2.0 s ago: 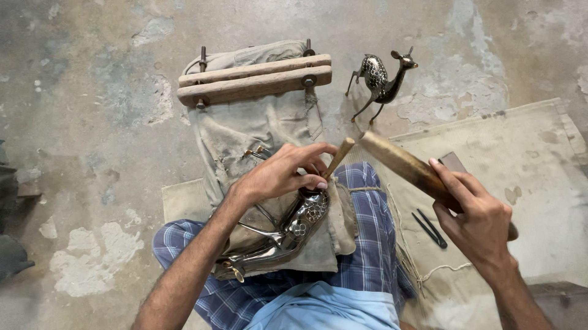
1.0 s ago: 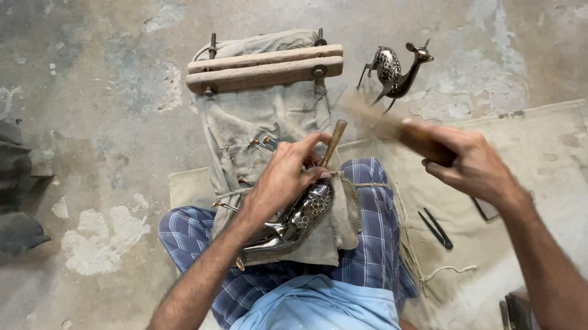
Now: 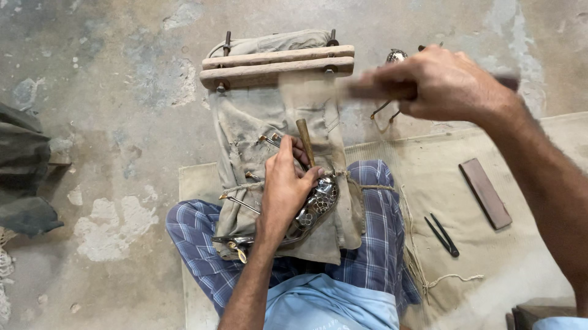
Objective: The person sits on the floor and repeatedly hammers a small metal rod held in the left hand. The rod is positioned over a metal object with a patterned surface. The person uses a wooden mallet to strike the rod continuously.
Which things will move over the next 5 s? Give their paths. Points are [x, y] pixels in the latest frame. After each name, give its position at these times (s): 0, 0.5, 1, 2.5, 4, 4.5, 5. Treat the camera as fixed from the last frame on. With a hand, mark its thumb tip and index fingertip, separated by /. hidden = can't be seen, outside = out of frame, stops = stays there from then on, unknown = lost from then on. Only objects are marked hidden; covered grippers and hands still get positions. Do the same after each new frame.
flat wooden mallet: [395, 87] [400, 85] [396, 76] [445, 127] [467, 235] [437, 211] [459, 164]
small rod-shaped chisel: [306, 144] [305, 145] [310, 144] [345, 152] [376, 203] [374, 182] [350, 155]
left hand: [323, 169]/[306, 152] [324, 165]/[298, 138] [325, 166]/[309, 140] [343, 180]/[345, 139] [347, 209]/[375, 200] [350, 198]/[374, 177] [351, 182]/[349, 155]
right hand: [402, 102]/[372, 79] [417, 94]/[371, 71] [404, 87]/[371, 68] [444, 151]/[442, 107] [440, 237]/[461, 228] [435, 230]/[448, 196] [444, 197]/[463, 149]

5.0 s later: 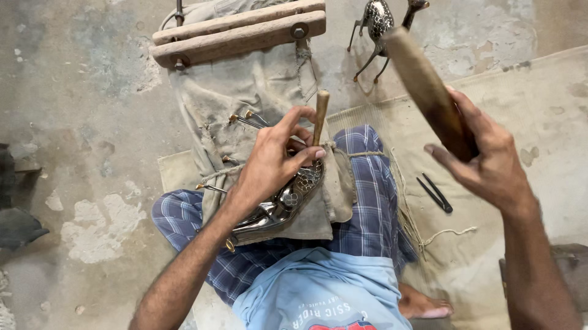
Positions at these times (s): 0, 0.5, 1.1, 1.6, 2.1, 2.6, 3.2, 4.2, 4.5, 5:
flat wooden mallet: [443, 112] [434, 66] [433, 104] [442, 145] [422, 168] [426, 141] [435, 110] [425, 36] [409, 39] [431, 99]
small rod-shaped chisel: [319, 120] [312, 117] [331, 121] [342, 132] [336, 123] [337, 123] [330, 120] [307, 109] [312, 107] [330, 113]
left hand: [323, 152]/[317, 120] [320, 148]/[311, 117] [324, 151]/[328, 119] [327, 159]/[339, 126] [324, 150]/[336, 121] [321, 152]/[334, 119] [320, 148]/[330, 119] [319, 138]/[305, 109] [320, 137]/[309, 108] [327, 143]/[330, 111]
right hand: [429, 151]/[446, 94] [433, 104]/[428, 42] [445, 123]/[424, 80] [434, 158]/[446, 115] [428, 191]/[431, 152] [418, 169]/[435, 129] [440, 138]/[437, 88] [419, 60]/[411, 6] [420, 71]/[403, 22] [433, 132]/[420, 82]

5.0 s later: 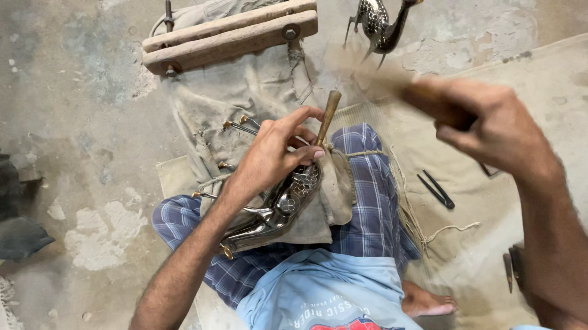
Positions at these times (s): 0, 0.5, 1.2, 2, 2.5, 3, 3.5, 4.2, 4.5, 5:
flat wooden mallet: [432, 101] [428, 142] [415, 184] [421, 174] [418, 167] [433, 160] [430, 163] [450, 204] [437, 170] [436, 171]
small rod-shaped chisel: [326, 119] [339, 132] [357, 153] [351, 148] [342, 139] [344, 140] [344, 142] [328, 123] [338, 132] [359, 156]
left hand: [324, 151]/[326, 117] [327, 159]/[340, 123] [331, 167]/[358, 146] [327, 166]/[352, 143] [330, 169]/[341, 132] [330, 168]/[342, 133] [327, 170]/[342, 135] [320, 156]/[325, 122] [325, 160]/[338, 123] [328, 169]/[359, 149]
right hand: [435, 135]/[420, 84] [435, 169]/[435, 125] [411, 214]/[422, 177] [424, 200]/[433, 170] [410, 195]/[425, 153] [433, 182]/[441, 141] [432, 189]/[439, 143] [402, 217]/[419, 198] [389, 198]/[396, 190] [404, 195]/[420, 180]

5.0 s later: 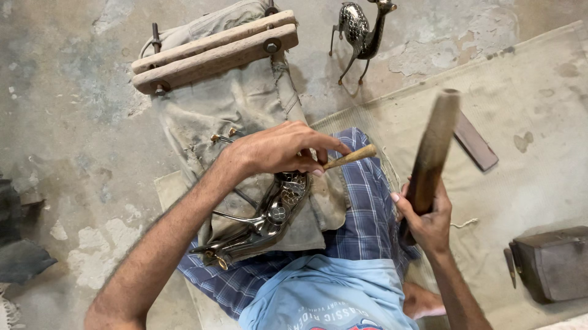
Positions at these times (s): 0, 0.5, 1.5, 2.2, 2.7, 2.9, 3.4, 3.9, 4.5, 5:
flat wooden mallet: [427, 170] [421, 192] [423, 123] [430, 113] [420, 152] [433, 160] [426, 184] [425, 155] [431, 131] [416, 115]
small rod-shaped chisel: [348, 159] [349, 173] [324, 131] [320, 131] [330, 143] [338, 149] [307, 122] [323, 137] [336, 141] [334, 136]
left hand: [319, 173]/[348, 152] [320, 183]/[349, 164] [313, 161]/[321, 129] [314, 162]/[318, 130] [315, 169]/[330, 138] [317, 171]/[336, 142] [310, 155]/[309, 120] [331, 161]/[319, 132] [338, 162]/[332, 136] [334, 157]/[329, 130]
right hand: [397, 195]/[412, 179] [404, 208]/[420, 190] [419, 155]/[426, 104] [417, 152]/[421, 107] [416, 182]/[421, 134] [411, 184]/[429, 140] [368, 209]/[373, 205] [403, 187]/[410, 173] [425, 154]/[438, 116] [428, 130]/[420, 97]

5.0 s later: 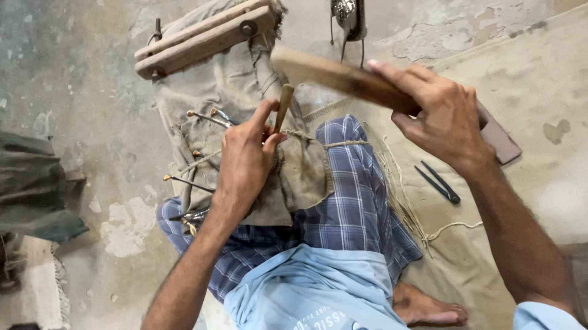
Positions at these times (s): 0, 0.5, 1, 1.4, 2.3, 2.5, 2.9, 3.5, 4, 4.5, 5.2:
flat wooden mallet: [381, 92] [393, 84] [373, 113] [376, 122] [385, 118] [379, 117] [378, 107] [391, 62] [387, 70] [375, 86] [376, 93]
small rod-shaped chisel: [282, 110] [290, 102] [298, 108] [302, 109] [302, 107] [287, 99] [271, 100] [268, 98] [273, 107] [270, 110] [266, 117]
left hand: [285, 134]/[275, 102] [288, 129]/[286, 98] [290, 135]/[293, 105] [290, 137]/[295, 107] [293, 137]/[296, 107] [281, 129]/[283, 102] [277, 131]/[270, 99] [275, 130]/[263, 93] [275, 135]/[267, 101] [272, 135]/[260, 102] [270, 138]/[260, 104]
right hand: [400, 111]/[379, 69] [397, 116]/[393, 68] [388, 146]/[377, 102] [385, 149]/[384, 105] [386, 149]/[386, 103] [389, 148]/[381, 101] [393, 123]/[373, 85] [391, 92]/[376, 30] [401, 92]/[380, 36] [400, 101]/[375, 52] [393, 95]/[370, 67]

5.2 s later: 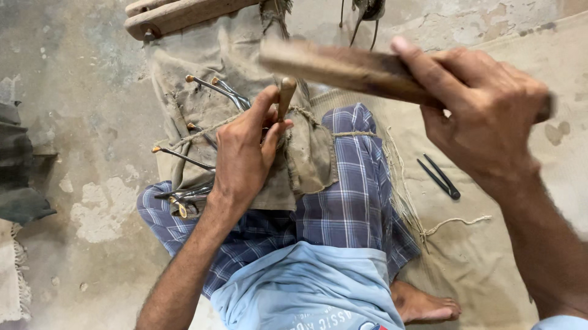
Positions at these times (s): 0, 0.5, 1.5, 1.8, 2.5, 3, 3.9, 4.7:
flat wooden mallet: [404, 78] [401, 80] [420, 101] [427, 99] [409, 118] [396, 128] [406, 104] [424, 66]
small rod-shaped chisel: [284, 100] [297, 98] [325, 97] [324, 99] [324, 99] [326, 99] [296, 91] [291, 94]
left hand: [285, 123]/[280, 85] [295, 124]/[290, 90] [306, 122]/[320, 87] [303, 123]/[321, 88] [304, 125]/[320, 93] [302, 127]/[317, 99] [292, 123]/[293, 82] [292, 125]/[284, 86]
right hand: [419, 83]/[406, 48] [423, 100]/[418, 58] [403, 152]/[436, 89] [405, 142]/[418, 104] [392, 153]/[401, 125] [402, 163]/[397, 131] [405, 122]/[406, 74] [424, 102]/[418, 41]

